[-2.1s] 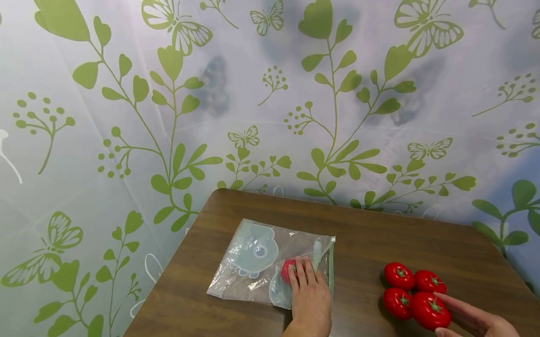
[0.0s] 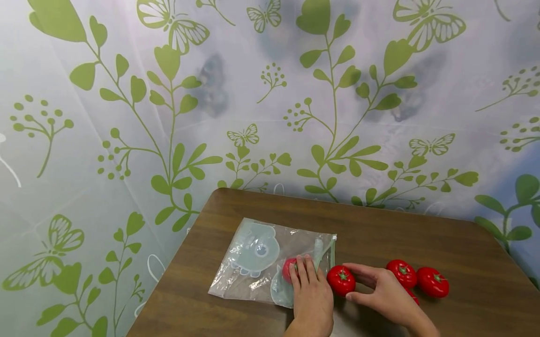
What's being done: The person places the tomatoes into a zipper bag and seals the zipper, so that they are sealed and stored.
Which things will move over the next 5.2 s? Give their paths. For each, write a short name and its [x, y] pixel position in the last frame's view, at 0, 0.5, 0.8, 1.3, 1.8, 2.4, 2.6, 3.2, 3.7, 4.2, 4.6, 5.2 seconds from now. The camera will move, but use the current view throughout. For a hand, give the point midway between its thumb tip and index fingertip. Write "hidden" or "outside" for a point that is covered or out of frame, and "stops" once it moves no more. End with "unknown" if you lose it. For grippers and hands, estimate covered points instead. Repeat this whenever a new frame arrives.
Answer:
red tomato: [293, 271] [293, 271] [293, 271] [293, 271] [291, 270] [285, 269] [284, 268] [282, 266] [280, 266] [273, 263] stops
red tomato: [341, 280] [330, 281] [325, 281] [323, 280] [321, 280] hidden hidden hidden [301, 273] [294, 275] stops
right hand: [348, 281] [336, 283] [330, 284] [325, 283] [323, 281] [321, 280] [319, 279] [319, 278] [318, 277] [311, 278] [312, 278] [319, 282]

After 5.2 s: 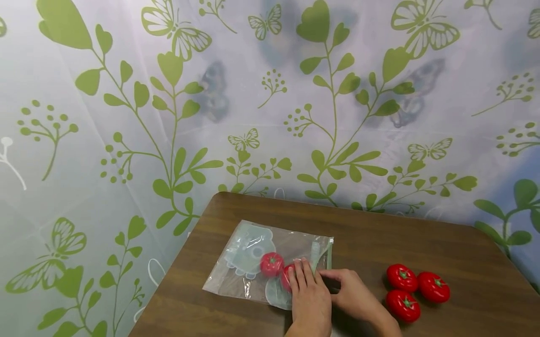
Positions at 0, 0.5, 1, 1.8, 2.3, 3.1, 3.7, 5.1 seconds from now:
right hand: [319, 286] [330, 287] [352, 286] [408, 294] [439, 295] [464, 295] [452, 289] [454, 291]

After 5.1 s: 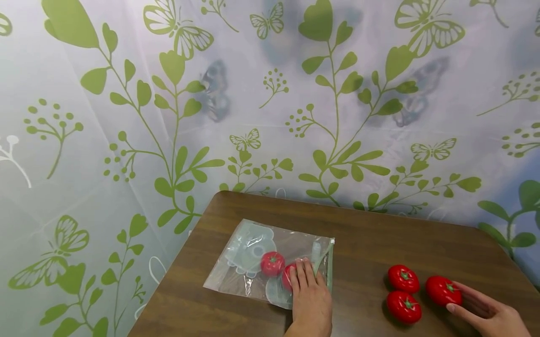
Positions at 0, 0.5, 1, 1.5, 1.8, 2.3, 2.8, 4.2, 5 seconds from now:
red tomato: [443, 291] [444, 290] [425, 289] [397, 284] [383, 282] [367, 282] [352, 282] [329, 287] [322, 287]
right hand: [457, 293] [457, 290] [437, 287] [409, 286] [395, 283] [377, 281] [362, 282] [335, 286] [325, 288]

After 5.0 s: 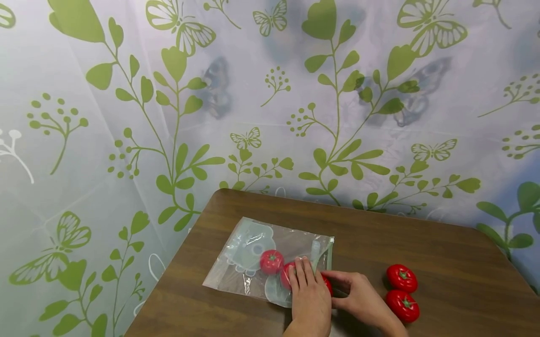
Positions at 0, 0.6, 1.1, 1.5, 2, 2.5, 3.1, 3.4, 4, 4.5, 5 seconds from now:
red tomato: [271, 262] [267, 259] [265, 257] [265, 257] [260, 252] stops
red tomato: [291, 275] [287, 272] [286, 271] [285, 270] [279, 266] stops
red tomato: [321, 286] hidden hidden hidden hidden [296, 281] stops
left hand: [327, 290] [323, 281] [326, 283] [324, 280] [322, 279] [322, 278] [325, 281] [325, 279] [323, 278] [326, 284] [325, 288]
right hand: [325, 287] [320, 285] [322, 283] [323, 284] [315, 281] [315, 281] [332, 286] [346, 286] [377, 287] [410, 297] [434, 301]

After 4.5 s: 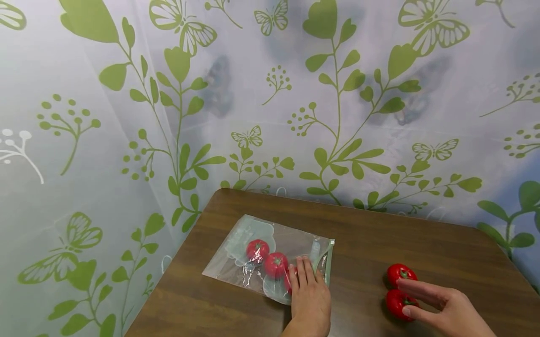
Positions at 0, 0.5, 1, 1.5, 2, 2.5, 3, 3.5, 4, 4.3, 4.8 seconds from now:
red tomato: [402, 277] [402, 277] [402, 277] [402, 277] [402, 277] [402, 275] [404, 275] [420, 280] [429, 283] [423, 287] [405, 286]
right hand: [407, 295] [431, 299] [437, 292] [425, 284] [419, 282] [415, 276] [417, 276] [433, 280] [443, 284] [437, 286] [417, 288]

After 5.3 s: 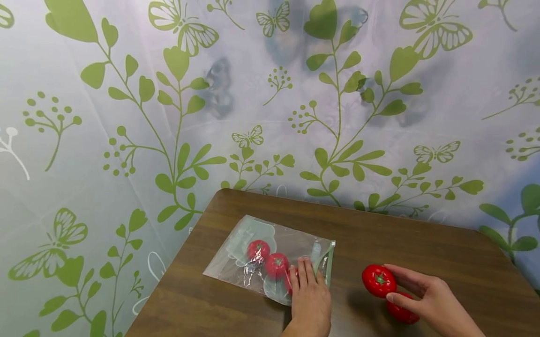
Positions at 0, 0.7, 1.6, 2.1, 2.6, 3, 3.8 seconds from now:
red tomato: [379, 281] [348, 276] [327, 277] [321, 274] [320, 274] [319, 273] [310, 266]
right hand: [391, 283] [357, 276] [334, 278] [327, 275] [326, 274] [328, 275] [322, 268]

